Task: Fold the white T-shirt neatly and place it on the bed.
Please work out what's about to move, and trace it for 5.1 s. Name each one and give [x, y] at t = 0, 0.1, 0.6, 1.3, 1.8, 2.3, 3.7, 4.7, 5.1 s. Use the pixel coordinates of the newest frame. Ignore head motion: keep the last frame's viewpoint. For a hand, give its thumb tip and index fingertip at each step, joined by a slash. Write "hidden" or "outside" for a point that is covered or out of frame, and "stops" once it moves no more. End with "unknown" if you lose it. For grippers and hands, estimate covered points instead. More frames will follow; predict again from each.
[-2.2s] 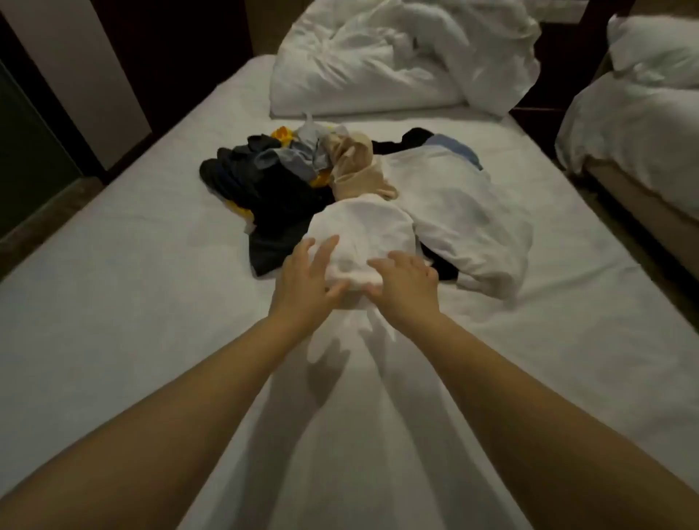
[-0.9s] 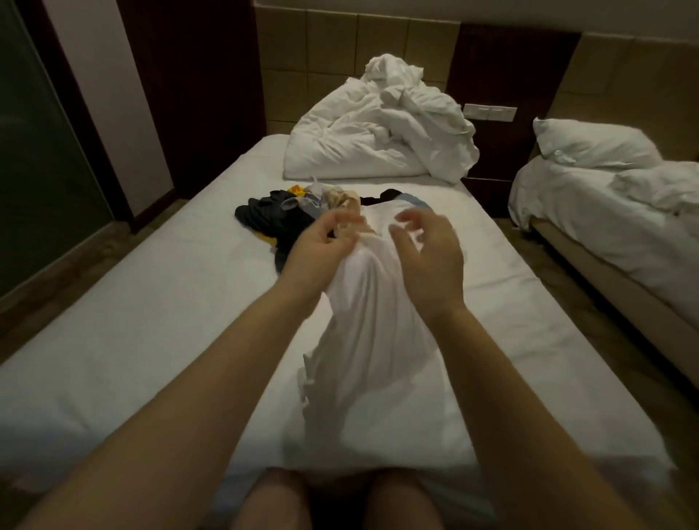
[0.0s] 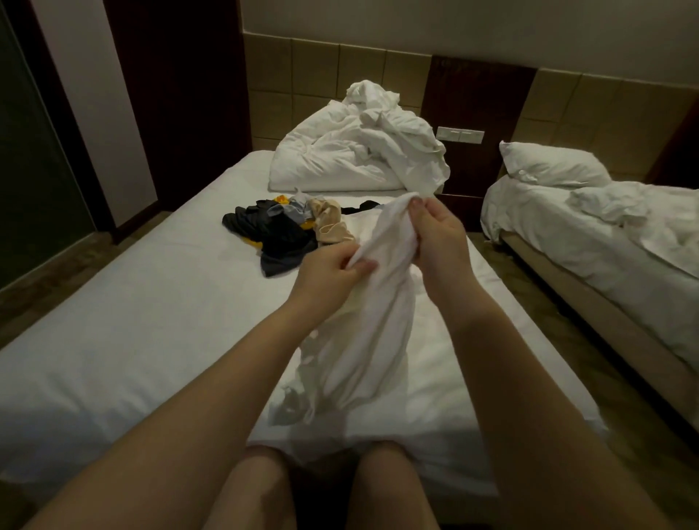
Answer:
plain white T-shirt: [358, 322] [374, 298] [374, 260] [377, 296] [318, 348] [334, 368] [354, 361] [325, 284] [306, 267]
left hand: [372, 258]/[372, 268] [351, 241]/[349, 252] [279, 105]/[287, 111] [388, 223]/[384, 222] [293, 276]/[268, 272] [360, 335]/[356, 316] [327, 267]/[323, 250] [263, 165]/[264, 175] [257, 150]/[255, 163]
right hand: [410, 198]/[396, 211] [424, 186]/[414, 199] [426, 194]/[435, 195] [395, 201]/[381, 207] [360, 352]/[371, 325] [375, 349]/[393, 354] [402, 259]/[408, 263] [388, 192]/[393, 186] [385, 156]/[395, 162]

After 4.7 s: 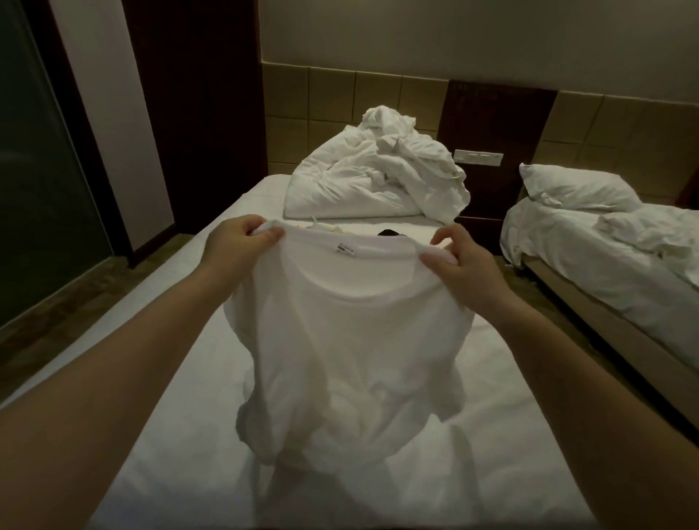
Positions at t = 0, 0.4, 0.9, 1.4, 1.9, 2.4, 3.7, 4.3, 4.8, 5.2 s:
plain white T-shirt: [349, 355] [328, 337] [327, 266] [383, 179] [425, 350] [396, 459] [386, 485] [397, 448] [420, 314] [474, 282]
left hand: [281, 222]/[281, 229] [275, 206]/[272, 219] [253, 90]/[252, 104] outside [409, 149]/[420, 163] [394, 287]/[397, 286] [406, 307]/[402, 314] [389, 295]/[381, 300] [430, 189]/[403, 221] [449, 181]/[434, 215]
right hand: [421, 249]/[428, 242] [419, 209]/[431, 217] [474, 103]/[483, 106] outside [468, 145]/[457, 147] [416, 294]/[416, 298] [395, 325]/[400, 319] [424, 238]/[422, 243] [542, 11]/[531, 21] outside

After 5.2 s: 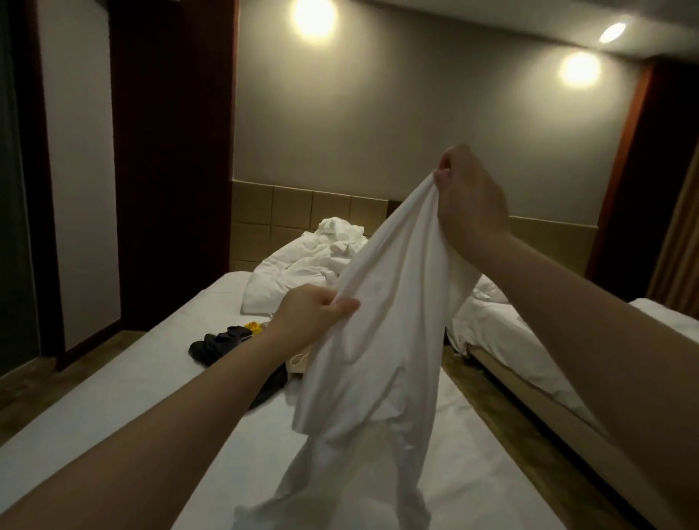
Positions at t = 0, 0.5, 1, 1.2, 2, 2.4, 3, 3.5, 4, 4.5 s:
plain white T-shirt: [377, 366] [393, 324] [379, 330] [389, 344] [346, 225] [342, 320] outside outside outside outside
left hand: [358, 297]/[350, 319] [309, 191]/[301, 191] [297, 187]/[298, 201] [308, 252]/[304, 252] [300, 163]/[293, 160] [265, 315]/[261, 310] outside outside outside outside
right hand: [445, 163]/[441, 166] [485, 124]/[483, 126] [482, 107]/[481, 109] [461, 146]/[461, 145] [399, 133]/[408, 130] [393, 288]/[400, 278] outside outside outside outside

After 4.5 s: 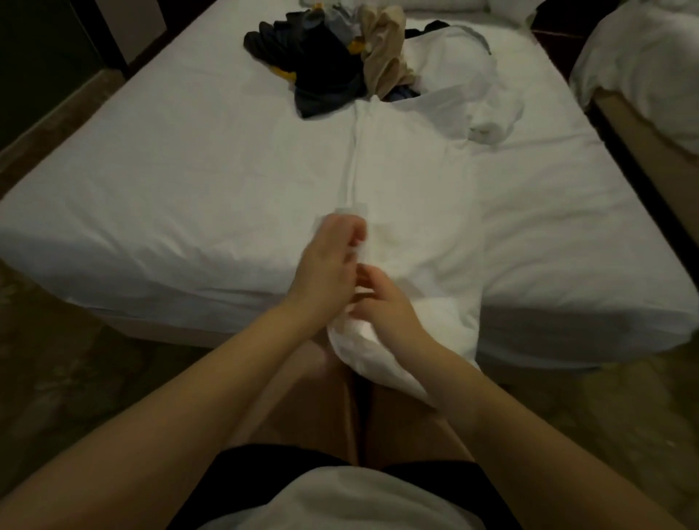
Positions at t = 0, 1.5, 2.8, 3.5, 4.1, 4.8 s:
plain white T-shirt: [413, 229] [415, 222] [411, 243] [413, 239] [412, 246] [414, 290]
left hand: [342, 253]/[361, 239] [347, 325]/[348, 308] [343, 373]/[341, 335] [358, 361]/[358, 323] [342, 343]/[343, 345] [334, 363]/[328, 364]
right hand: [357, 296]/[344, 265] [391, 236]/[406, 245] [399, 333]/[402, 291] [387, 278]/[401, 286] [426, 415]/[412, 358] [456, 417]/[494, 429]

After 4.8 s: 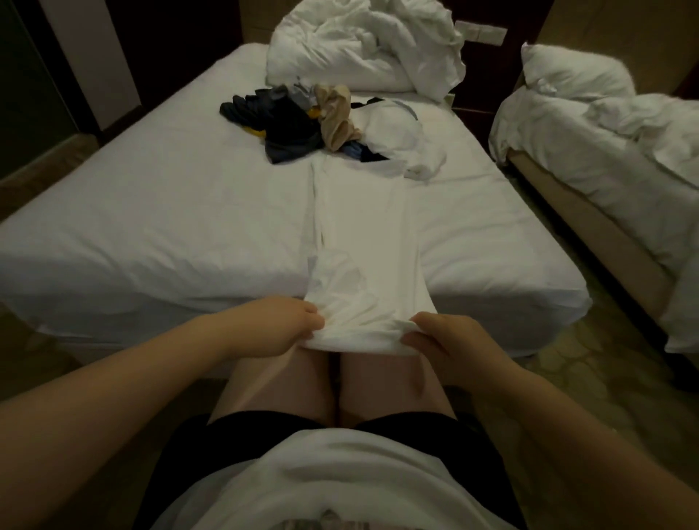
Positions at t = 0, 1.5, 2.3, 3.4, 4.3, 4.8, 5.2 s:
plain white T-shirt: [366, 257] [363, 208] [361, 210] [373, 227] [357, 209] [357, 215] [359, 216]
left hand: [309, 328]/[305, 332] [330, 165]/[335, 168] [333, 179]/[316, 170] [308, 271]/[316, 249] [319, 183]/[315, 186] [347, 220]/[339, 204] [347, 223]/[337, 202]
right hand: [401, 335]/[428, 342] [385, 159]/[383, 161] [389, 177]/[406, 172] [430, 269]/[439, 261] [401, 195]/[413, 193] [356, 222]/[363, 207] [368, 223]/[385, 210]

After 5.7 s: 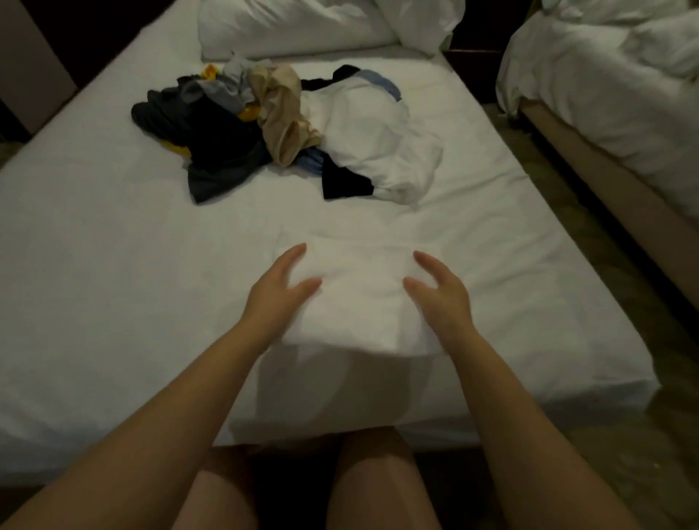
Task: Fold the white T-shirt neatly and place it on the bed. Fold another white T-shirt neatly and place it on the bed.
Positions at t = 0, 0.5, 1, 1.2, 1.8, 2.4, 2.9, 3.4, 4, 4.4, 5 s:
plain white T-shirt: [358, 295] [499, 283] [522, 307] stops
white T-shirt with chest logo: [377, 137] [377, 137] [377, 137] [377, 137] [350, 106] [352, 289] [318, 313] [313, 345] [316, 353] [229, 125] hidden
left hand: [319, 275]/[303, 241] [463, 270]/[431, 239] [446, 239]/[437, 201] [387, 191]/[379, 160] [360, 167]/[351, 137] [295, 186]/[294, 180] [279, 311]/[293, 290] [287, 306]/[284, 249] [155, 263]/[149, 277] unknown
right hand: [406, 278]/[415, 252] [540, 274]/[549, 254] [467, 238]/[484, 224] [403, 184]/[420, 173] [377, 114]/[373, 124] [349, 147]/[334, 169] [306, 268]/[324, 226] [335, 323]/[323, 354] outside/[418, 35] unknown

